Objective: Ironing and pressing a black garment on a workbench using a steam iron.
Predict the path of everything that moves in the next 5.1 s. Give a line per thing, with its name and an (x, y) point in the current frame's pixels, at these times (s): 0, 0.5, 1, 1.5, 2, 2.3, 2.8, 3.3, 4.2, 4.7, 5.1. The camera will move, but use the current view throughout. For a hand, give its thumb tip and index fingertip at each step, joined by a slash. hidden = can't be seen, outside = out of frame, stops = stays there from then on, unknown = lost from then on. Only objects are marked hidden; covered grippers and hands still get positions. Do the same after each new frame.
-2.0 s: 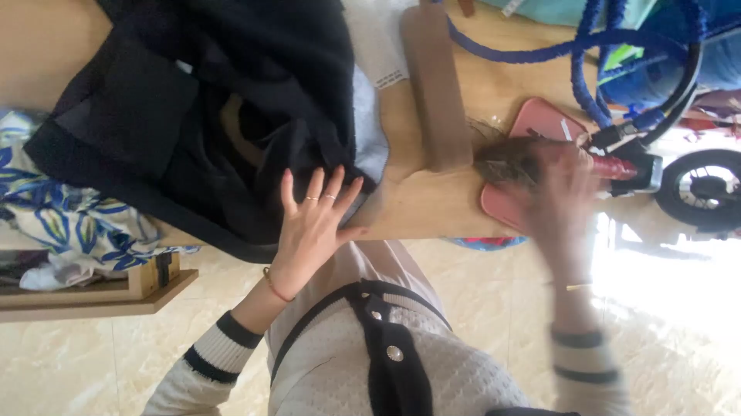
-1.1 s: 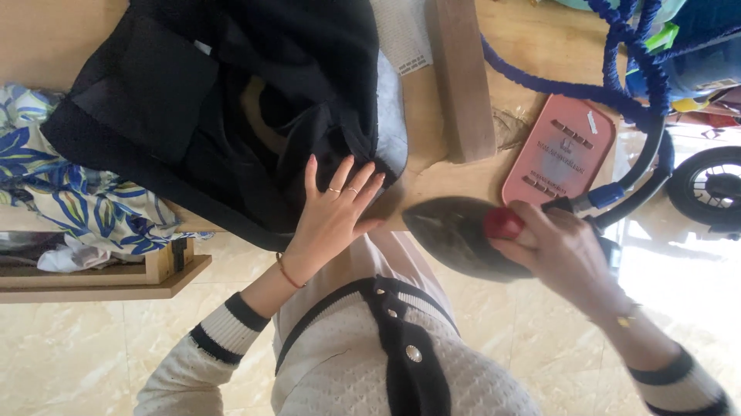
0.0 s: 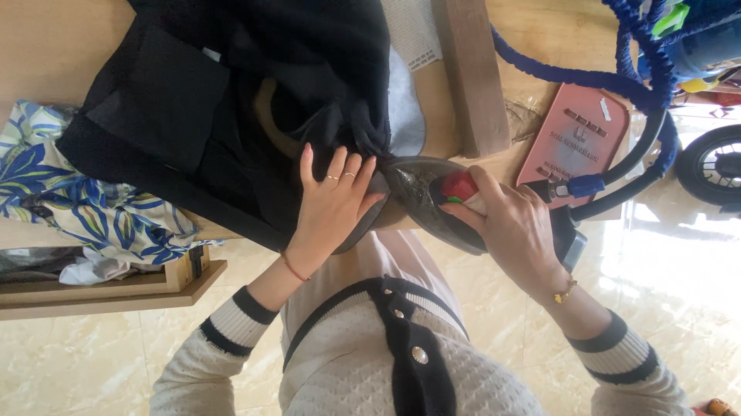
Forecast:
steam iron with red handle: (475, 208) (457, 199) (461, 198) (460, 201) (449, 202) (442, 203) (446, 211) (445, 211) (445, 214) (429, 208) (412, 203)
left hand: (383, 194)/(374, 164) (358, 163)/(346, 146) (323, 138)/(312, 140) (365, 155)/(335, 154) (326, 159)/(316, 159) (329, 150)/(315, 151) (357, 150)/(325, 156) (339, 148)/(330, 159) (340, 148)/(323, 162) (328, 161)/(317, 171) (317, 164)/(307, 170)
right hand: (445, 211)/(470, 178) (427, 200)/(452, 169) (435, 201)/(462, 168) (434, 199)/(458, 180) (427, 203)/(450, 177) (412, 199)/(440, 180) (420, 211)/(446, 191) (423, 212)/(451, 193) (421, 214)/(450, 196) (401, 211)/(430, 191) (384, 197)/(411, 177)

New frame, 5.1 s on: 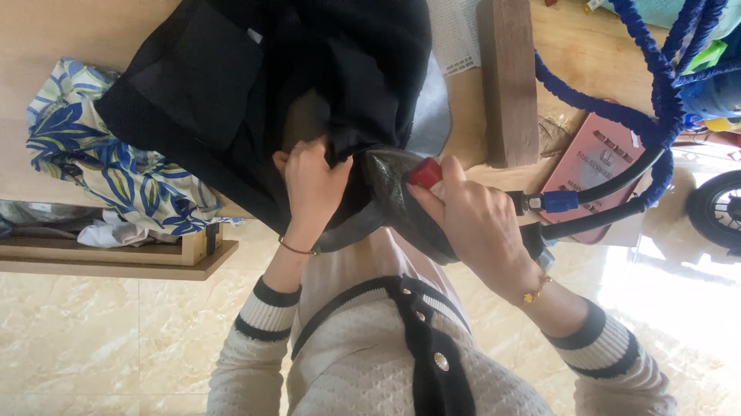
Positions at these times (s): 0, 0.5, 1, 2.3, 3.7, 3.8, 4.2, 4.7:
steam iron with red handle: (442, 202) (434, 207) (430, 204) (472, 213) (517, 229) (532, 235) (613, 218) (612, 210)
left hand: (349, 154)/(339, 158) (343, 154)/(331, 151) (338, 138)/(326, 141) (380, 176)/(383, 160) (408, 202)/(393, 159) (409, 203)/(393, 161) (408, 207)/(391, 173) (326, 164)/(319, 167)
right hand: (414, 193)/(444, 177) (411, 194)/(440, 179) (404, 189)/(437, 176) (447, 208)/(480, 191) (493, 221)/(519, 209) (507, 223)/(534, 206) (598, 204)/(618, 202) (607, 182)/(631, 145)

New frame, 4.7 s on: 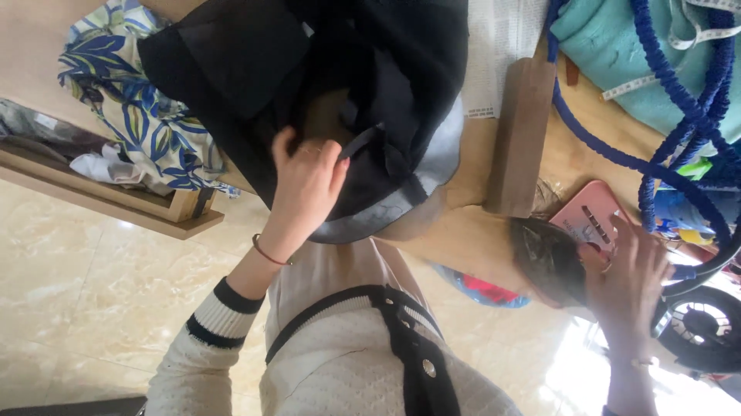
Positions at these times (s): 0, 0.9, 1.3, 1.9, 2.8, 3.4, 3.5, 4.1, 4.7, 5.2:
black garment with gray lining: (318, 98) (315, 102) (313, 105) (320, 108) (321, 113) (321, 110) (321, 109) (324, 112) (330, 115) (331, 116)
left hand: (343, 158)/(336, 159) (365, 146)/(356, 140) (366, 136)/(356, 134) (401, 181)/(397, 174) (393, 179)/(399, 167) (409, 163)/(391, 162) (409, 174)/(393, 161) (414, 175)/(411, 168) (431, 182)/(425, 177) (423, 176)/(422, 180)
right hand: (589, 248)/(617, 219) (388, 108)/(380, 100) (427, 110)/(441, 66) (474, 169)/(494, 136) (417, 180)/(411, 166) (439, 175)/(422, 167) (442, 175)/(422, 168) (424, 167)/(424, 166) (430, 180)/(435, 169) (448, 158)/(451, 148)

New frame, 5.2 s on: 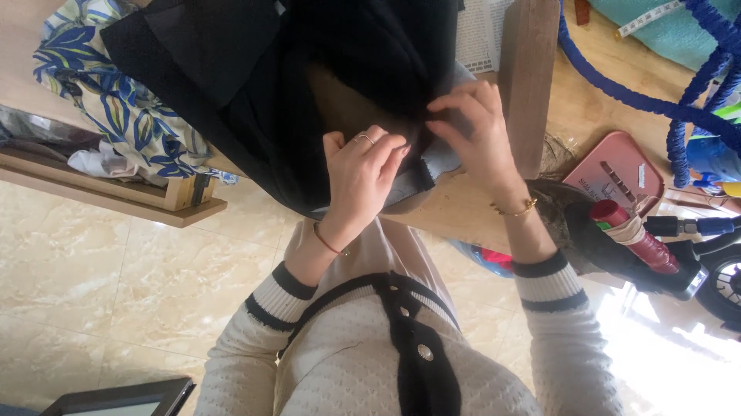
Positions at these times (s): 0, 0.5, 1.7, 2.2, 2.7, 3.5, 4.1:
left hand: (403, 141)/(402, 146) (373, 123)/(362, 114) (425, 201)/(397, 183) (414, 212)/(377, 164) (436, 230)/(412, 178) (415, 231)/(410, 178) (405, 232)/(412, 174)
right hand: (431, 120)/(433, 107) (450, 162)/(482, 139) (362, 65)/(388, 66) (452, 180)/(456, 164) (463, 178)/(458, 171) (415, 211)/(417, 184) (407, 223)/(407, 198)

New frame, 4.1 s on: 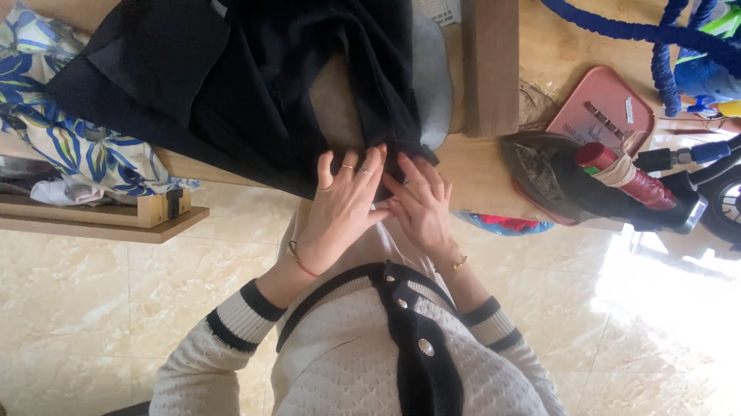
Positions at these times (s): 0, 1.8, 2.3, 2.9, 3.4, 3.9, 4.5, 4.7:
steam iron with red handle: (596, 180) (596, 180) (593, 179) (496, 192) (478, 185) (473, 185) (467, 185) (464, 186)
black garment with gray lining: (255, 81) (267, 97) (256, 103) (256, 103) (259, 107) (258, 109) stops
left hand: (388, 212)/(383, 151) (388, 196)/(389, 148) (382, 192)/(385, 145) (383, 192)/(386, 149) (341, 146)/(340, 145) (368, 140)/(357, 146) (311, 127)/(316, 115) (308, 131)/(305, 121)
right hand: (386, 202)/(383, 176) (381, 205)/(399, 178) (586, 181)/(608, 160) (484, 193)/(504, 164) (465, 184)/(488, 158) (460, 184)/(482, 156) (453, 185)/(481, 158) (452, 185)/(481, 158)

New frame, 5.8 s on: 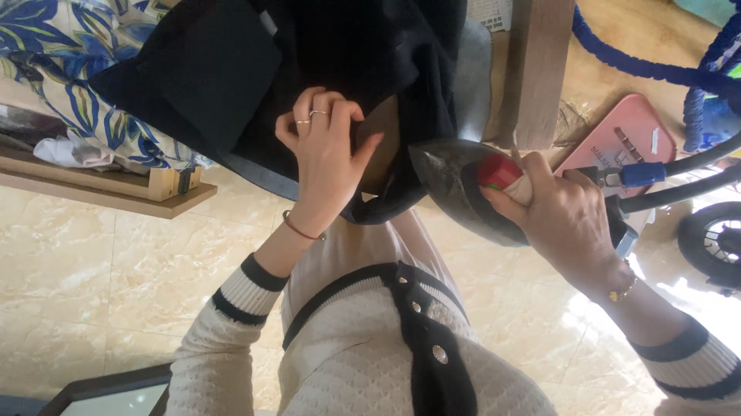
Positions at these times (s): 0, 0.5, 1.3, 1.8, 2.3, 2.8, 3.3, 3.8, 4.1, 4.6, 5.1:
steam iron with red handle: (507, 192) (519, 193) (528, 199) (557, 227) (528, 195) (514, 202) (501, 195) (520, 196) (527, 200) (532, 201) (553, 221)
left hand: (376, 129)/(358, 119) (407, 127)/(374, 104) (403, 169)/(417, 148) (416, 188)/(420, 148) (399, 177)/(399, 168) (386, 136)/(409, 129) (394, 118)/(405, 126) (339, 131)/(350, 139) (356, 182)/(366, 181) (424, 204)/(428, 156) (422, 198)/(415, 165)
right hand: (487, 193)/(524, 167) (498, 195)/(527, 171) (502, 199)/(536, 183) (524, 225)/(558, 203) (493, 192)/(522, 162) (492, 197)/(528, 171) (469, 187)/(508, 160) (494, 196)/(530, 170) (508, 201)/(539, 177) (508, 204)/(540, 182) (525, 221)/(559, 197)

